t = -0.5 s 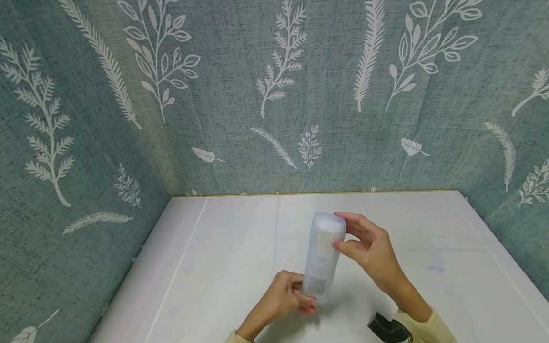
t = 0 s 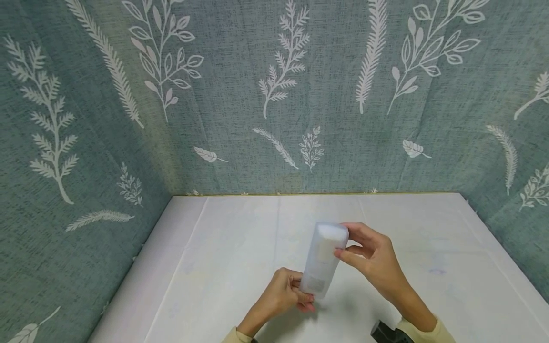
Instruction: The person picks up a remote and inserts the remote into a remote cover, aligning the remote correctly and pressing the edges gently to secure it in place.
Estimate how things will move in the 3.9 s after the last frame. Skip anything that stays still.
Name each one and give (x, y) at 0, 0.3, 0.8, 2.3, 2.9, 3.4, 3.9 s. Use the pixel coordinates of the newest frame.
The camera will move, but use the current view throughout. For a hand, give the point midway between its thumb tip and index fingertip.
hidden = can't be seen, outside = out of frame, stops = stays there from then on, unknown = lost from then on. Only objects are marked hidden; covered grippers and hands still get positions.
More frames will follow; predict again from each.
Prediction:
left hand: (309, 292) (308, 289) (307, 283) (289, 236) (300, 235) (297, 233) (302, 237)
right hand: (328, 240) (327, 244) (326, 254) (332, 293) (330, 295) (330, 286) (328, 253)

